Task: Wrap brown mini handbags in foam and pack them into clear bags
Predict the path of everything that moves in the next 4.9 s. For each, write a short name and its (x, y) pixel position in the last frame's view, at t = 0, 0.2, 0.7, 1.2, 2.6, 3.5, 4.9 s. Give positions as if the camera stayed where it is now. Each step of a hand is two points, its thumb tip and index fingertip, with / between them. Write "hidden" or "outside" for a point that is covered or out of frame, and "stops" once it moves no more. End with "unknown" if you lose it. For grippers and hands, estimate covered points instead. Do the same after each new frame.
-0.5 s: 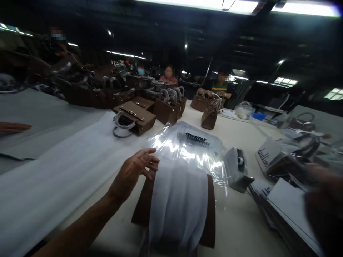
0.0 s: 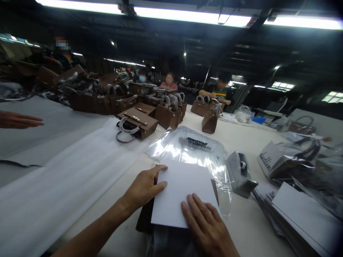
brown mini handbag: (177, 214) (181, 211) (184, 191) (183, 184) (156, 173) stops
white foam wrap: (171, 240) (170, 232) hidden hidden hidden hidden hidden
white card sheet: (185, 194) (185, 195) (192, 184) (193, 178) (183, 172) stops
clear plastic bag: (190, 151) (190, 151) (190, 151) (191, 152) (187, 150) (188, 152) (191, 143)
left hand: (164, 181)/(166, 167) (177, 169)/(178, 158) (194, 172)/(185, 174) (194, 172)/(189, 168) (164, 162)/(164, 162) (173, 159)/(169, 156) (184, 159)/(184, 159)
right hand: (196, 223)/(184, 205) (188, 221)/(179, 208) (216, 175)/(212, 170) (199, 162)/(199, 167) (193, 152)/(193, 154) (198, 155)/(202, 158) (215, 114)/(215, 117)

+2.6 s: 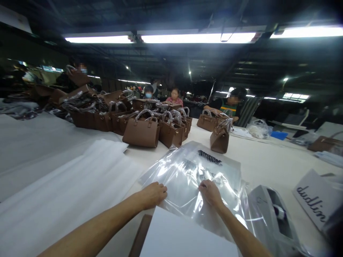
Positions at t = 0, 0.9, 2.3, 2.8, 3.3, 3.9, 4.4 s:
clear plastic bag: (193, 180) (194, 185) (199, 176) (169, 172) (164, 147) (190, 155) (196, 163)
left hand: (161, 201)/(162, 200) (174, 198)/(168, 193) (188, 204)/(188, 205) unknown
right hand: (202, 185)/(202, 189) (209, 195)/(216, 201) (231, 140)/(231, 143) (139, 236)/(139, 250) (201, 154)/(200, 154) (228, 180)/(227, 170) (257, 221)/(259, 220)

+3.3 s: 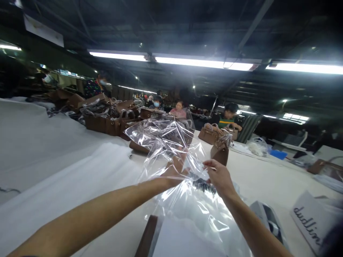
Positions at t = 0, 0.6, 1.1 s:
clear plastic bag: (171, 157) (195, 168) (200, 176)
left hand: (192, 173)/(192, 160) (165, 159)/(167, 159) (165, 171)/(165, 188)
right hand: (205, 167)/(205, 167) (227, 191)/(227, 182) (252, 230)/(254, 231)

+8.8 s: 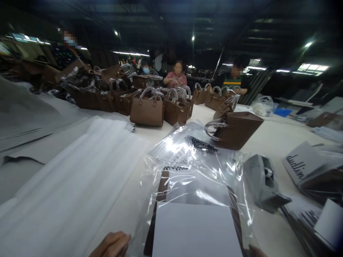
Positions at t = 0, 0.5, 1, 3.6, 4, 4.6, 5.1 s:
brown mini handbag: (193, 218) (191, 228) (194, 215) (191, 167) (199, 181) (214, 171) (202, 200)
white foam wrap: hidden outside outside (165, 205) (180, 225) (209, 224) outside
white card sheet: (194, 232) (190, 221) (198, 196) hidden hidden hidden hidden
clear plastic bag: hidden (197, 223) (197, 216) (177, 212) (191, 224) (217, 215) outside

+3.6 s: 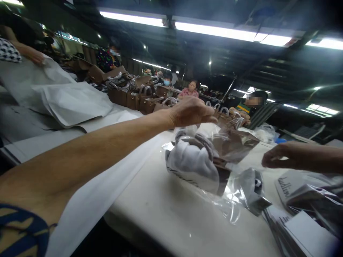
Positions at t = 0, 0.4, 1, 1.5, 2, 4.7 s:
brown mini handbag: (197, 166) (202, 179) (215, 171) (203, 194) (185, 181) (192, 185)
white foam wrap: (193, 161) (199, 173) (216, 167) (218, 190) (233, 179) (224, 185)
clear plastic bag: (199, 164) (205, 173) (219, 169) (219, 184) (231, 173) (224, 179)
white card sheet: (311, 234) (311, 234) (311, 234) (311, 234) (326, 250) (324, 87)
left hand: (216, 122)/(201, 118) (235, 138)/(221, 134) (259, 138)/(241, 134) (241, 151)/(220, 148) (251, 150)/(241, 144) (244, 165)/(239, 168)

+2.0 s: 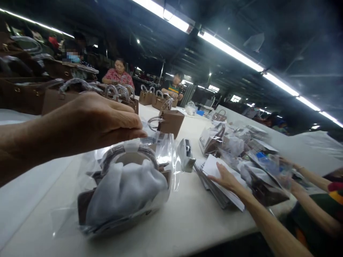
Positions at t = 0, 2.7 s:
brown mini handbag: (124, 191) (81, 233)
white foam wrap: (126, 191) (84, 229)
clear plastic bag: (123, 182) (85, 217)
white card sheet: (222, 178) (191, 63)
left hand: (141, 140)/(140, 134) (113, 176)/(124, 174)
right hand: (209, 175)/(214, 164) (215, 93)/(227, 75)

